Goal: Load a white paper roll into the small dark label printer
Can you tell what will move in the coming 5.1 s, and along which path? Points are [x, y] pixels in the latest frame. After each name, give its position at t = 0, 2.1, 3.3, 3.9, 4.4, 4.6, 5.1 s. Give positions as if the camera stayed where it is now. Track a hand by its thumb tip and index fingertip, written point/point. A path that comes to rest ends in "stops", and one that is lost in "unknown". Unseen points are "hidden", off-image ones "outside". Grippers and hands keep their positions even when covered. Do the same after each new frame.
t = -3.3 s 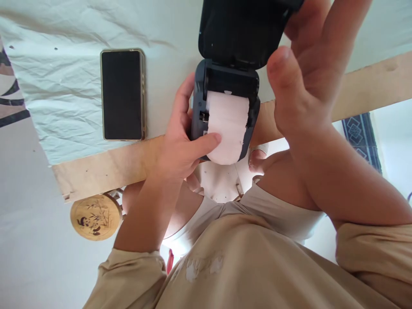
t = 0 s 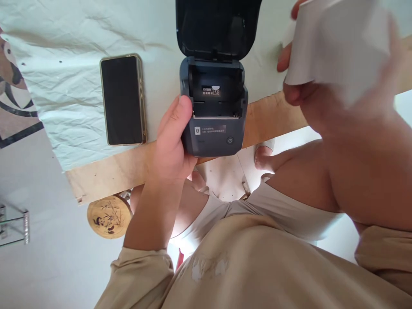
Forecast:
small dark label printer: [214, 101] [218, 104] [219, 103] [222, 108] stops
white paper roll with wide black core: hidden [225, 88] [222, 113] hidden hidden hidden hidden
left hand: [176, 89]/[209, 99] [192, 96]/[206, 92] [216, 129]/[208, 101] [212, 135]/[205, 98] [209, 122]/[206, 95] [205, 118]/[206, 96] [169, 89]/[202, 91]
right hand: [299, 45]/[282, 32] [242, 97]/[221, 81] unknown

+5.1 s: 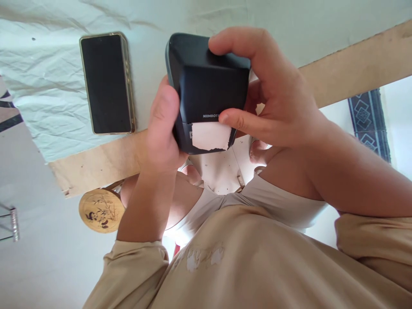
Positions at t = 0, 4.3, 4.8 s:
white paper roll with narrow core: hidden [205, 84] [199, 94]
left hand: [147, 59]/[188, 68] [179, 78]/[191, 77] [205, 104]/[187, 76]
right hand: [222, 117]/[208, 49] [231, 83]/[216, 85] [214, 135]/[216, 128]

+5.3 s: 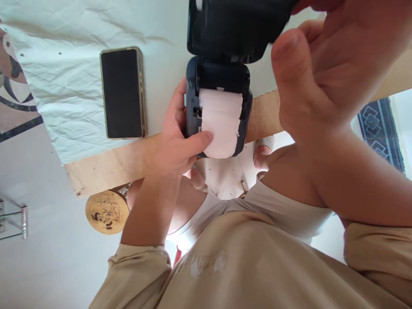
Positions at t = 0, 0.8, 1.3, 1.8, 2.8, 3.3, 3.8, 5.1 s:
small dark label printer: [218, 101] [213, 97] [211, 105] [210, 104] [219, 104] [225, 108] [209, 102] [209, 104]
white paper roll with narrow core: [221, 106] hidden hidden hidden [222, 105] [229, 113] [312, 35] [269, 66]
left hand: [217, 130]/[206, 87] [215, 134]/[198, 78] [192, 104]/[200, 88] [168, 90]/[203, 95] [195, 97]/[213, 94] [204, 100]/[219, 92] [172, 78]/[207, 89] [181, 84]/[211, 91]
right hand: [278, 44]/outside [237, 108]/[230, 94] [225, 127]/[218, 61] [229, 124]/[215, 49] unknown

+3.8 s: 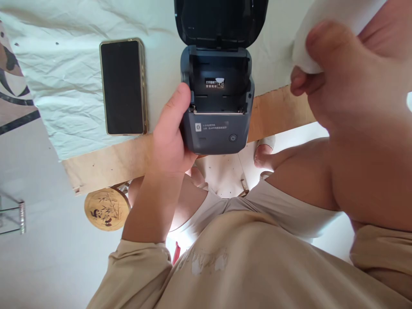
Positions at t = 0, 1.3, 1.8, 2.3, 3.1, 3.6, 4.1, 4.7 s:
small dark label printer: [216, 96] [217, 98] [217, 96] [221, 96] [218, 98] [221, 96] [223, 88] [225, 103]
white paper roll with wide black core: hidden hidden hidden hidden [224, 94] [221, 97] [227, 105] hidden
white paper roll with narrow core: [332, 24] [279, 60] stops
left hand: [178, 69]/[215, 82] [188, 76]/[220, 84] [181, 76]/[211, 86] [201, 81]/[216, 86] [198, 82]/[210, 83] [228, 111]/[213, 91] [229, 116]/[213, 90] [198, 112]/[212, 83]

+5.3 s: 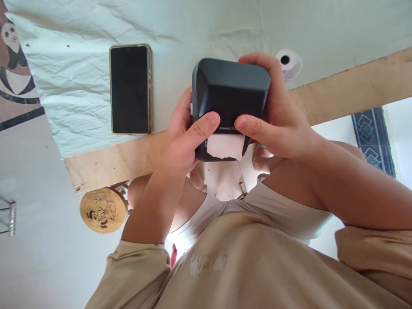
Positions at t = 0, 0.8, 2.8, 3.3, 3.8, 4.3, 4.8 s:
white paper roll with wide black core: hidden hidden [233, 108] [262, 106] [306, 66] [353, 23] [353, 23]
white paper roll with narrow core: [288, 64] [288, 64] [288, 64] [288, 64] [288, 64] [288, 64] [301, 40]
left hand: [212, 101]/[219, 91] [218, 104]/[220, 91] [198, 96]/[218, 98] [196, 91]/[223, 100] [182, 76]/[224, 88] [191, 77]/[226, 92] [197, 87]/[222, 88]

